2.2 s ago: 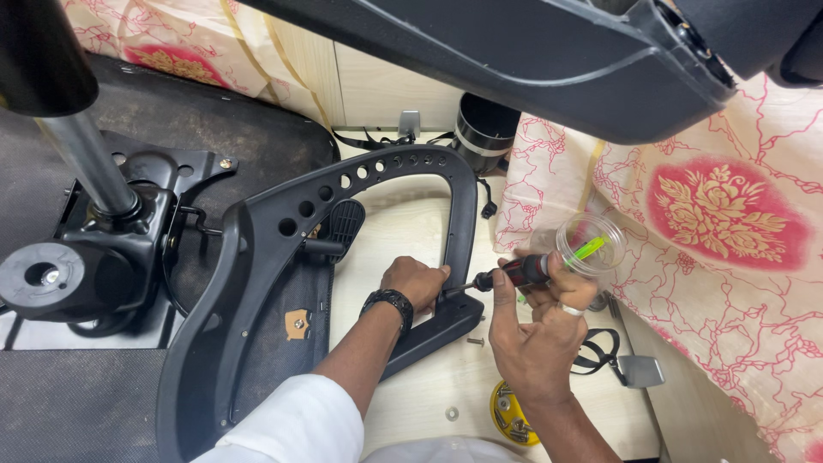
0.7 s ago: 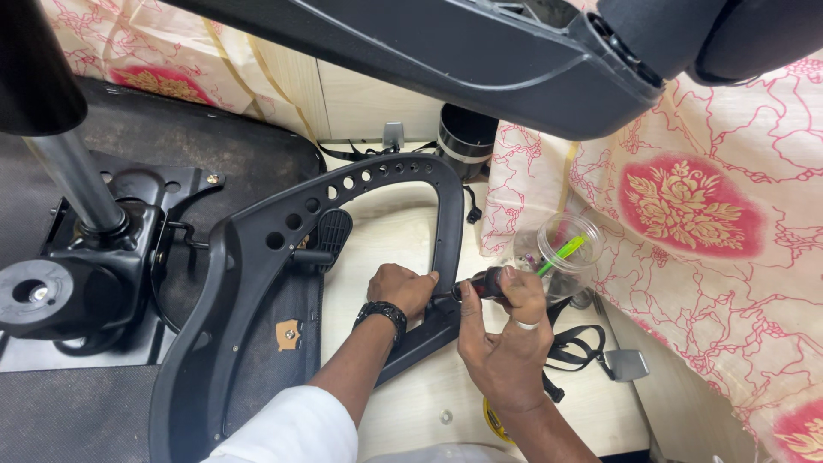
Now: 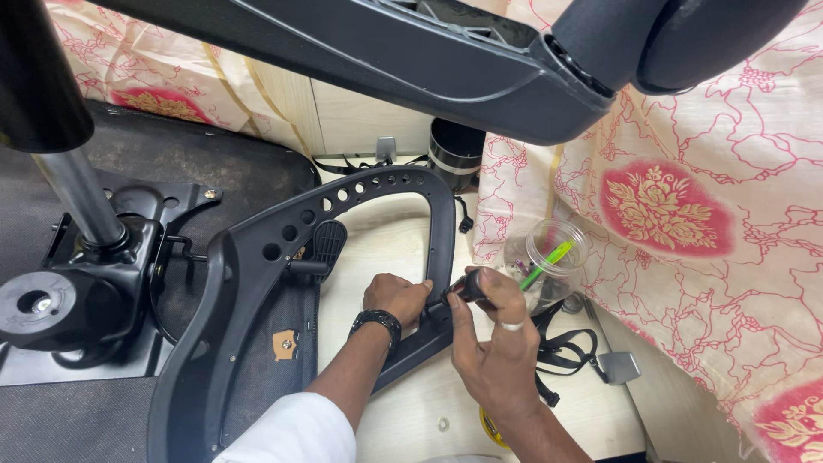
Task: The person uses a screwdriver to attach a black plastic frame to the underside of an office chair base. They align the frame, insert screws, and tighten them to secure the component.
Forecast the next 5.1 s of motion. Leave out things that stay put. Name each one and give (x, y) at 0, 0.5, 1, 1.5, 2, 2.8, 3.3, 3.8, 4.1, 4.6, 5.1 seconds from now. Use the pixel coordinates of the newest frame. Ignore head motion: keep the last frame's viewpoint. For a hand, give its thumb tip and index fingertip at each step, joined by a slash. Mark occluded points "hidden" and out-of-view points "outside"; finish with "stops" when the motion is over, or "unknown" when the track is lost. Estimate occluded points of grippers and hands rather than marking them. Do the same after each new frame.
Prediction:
black and red screwdriver: (464, 288) (459, 278) (457, 269) (466, 269) (464, 275) (467, 291) (533, 311) (573, 331) (555, 333) (553, 333) (545, 364)
left hand: (430, 285)/(422, 305) (428, 285)/(420, 306) (427, 287)/(419, 308) (426, 287)/(417, 305) (427, 287)/(420, 305) (429, 287)/(419, 307) (433, 309)/(419, 322) (427, 303)/(417, 312) (431, 305)/(416, 311) (427, 307)/(414, 314) (427, 311)/(409, 324)
right hand: (454, 302)/(482, 277) (456, 293)/(485, 271) (449, 295)/(477, 263) (452, 289)/(488, 271) (452, 295)/(489, 275) (444, 296)/(476, 279) (544, 286)/(601, 260) (585, 303)/(640, 284) (555, 304)/(600, 280) (552, 307)/(593, 285) (556, 320)/(596, 299)

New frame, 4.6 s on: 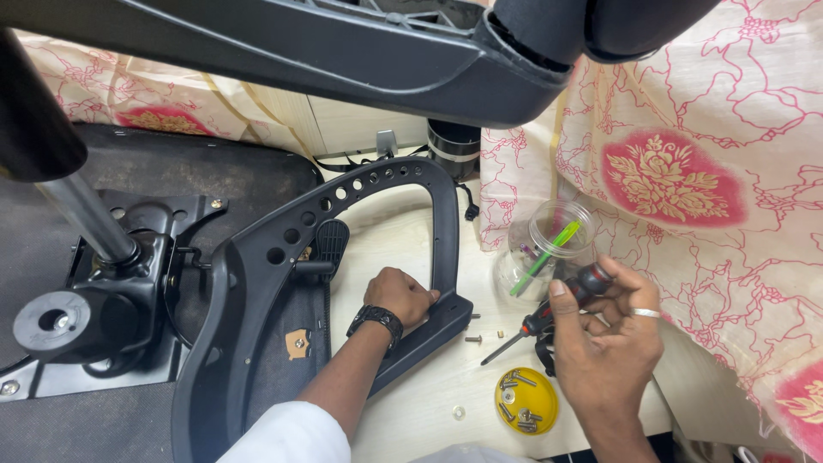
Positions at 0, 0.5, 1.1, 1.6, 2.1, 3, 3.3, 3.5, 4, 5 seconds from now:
black and red screwdriver: (543, 316) (543, 338) (491, 363) (496, 361) (507, 373) stops
yellow lid holding screws: (526, 401) (526, 401) (526, 401) (526, 401) (526, 401) (532, 379) (548, 364) (545, 370) (570, 380) (570, 380)
left hand: (438, 296)/(426, 304) (437, 300)/(421, 314) (429, 339)/(403, 339) (437, 357)/(391, 354) (441, 350)/(389, 366) (443, 349)/(395, 370) (445, 350)/(392, 365) (445, 355)/(389, 366) (276, 311)/(287, 308) (160, 321)/(102, 339)
right hand: (559, 289)/(602, 263) (566, 302)/(608, 277) (501, 323)/(536, 317) (509, 313)/(546, 314) (504, 321)/(523, 321) (508, 390)/(538, 340) (525, 371)/(554, 332) (523, 355)/(548, 328) (438, 338)/(450, 351) (403, 341)/(402, 362)

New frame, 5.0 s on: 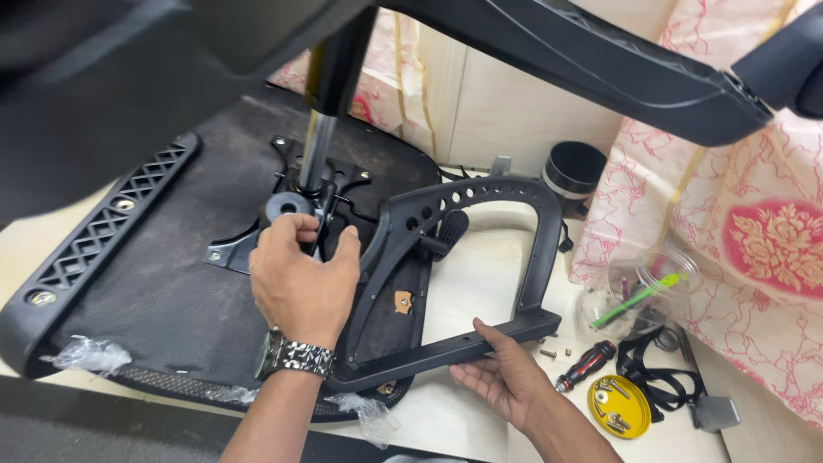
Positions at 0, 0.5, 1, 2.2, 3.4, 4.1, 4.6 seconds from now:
black plastic armrest frame: (430, 220) (428, 219) (413, 236) (376, 275) (380, 265) (379, 266) (359, 293)
left hand: (348, 228)/(312, 227) (325, 289)/(277, 270) (374, 305)/(353, 302) (356, 342)/(351, 336) (372, 349)/(364, 324) (364, 345)/(361, 319) (350, 291)/(352, 280)
right hand: (478, 323)/(469, 344) (473, 324)/(469, 337) (439, 334)/(441, 339) (486, 397)/(487, 377) (509, 356)/(516, 350) (516, 384)/(526, 365) (489, 417)/(507, 394)

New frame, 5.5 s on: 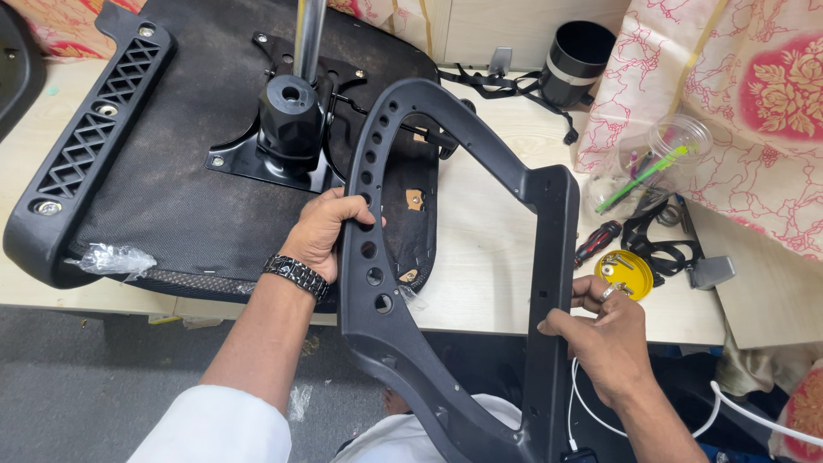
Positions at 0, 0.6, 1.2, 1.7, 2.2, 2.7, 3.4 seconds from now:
black plastic armrest frame: (366, 212) (372, 225) (397, 229) (396, 232) (360, 239) (347, 242) (344, 235)
left hand: (370, 213)/(367, 201) (375, 221)/(381, 194) (401, 227)/(409, 200) (402, 236)/(406, 205) (369, 238)/(369, 214) (354, 232)/(346, 220) (351, 226)/(348, 213)
right hand: (549, 320)/(555, 301) (458, 212)/(473, 189) (400, 165)/(419, 131) (398, 169)/(395, 170) (372, 180)/(373, 180) (528, 241)/(525, 230) (623, 276)/(621, 266)

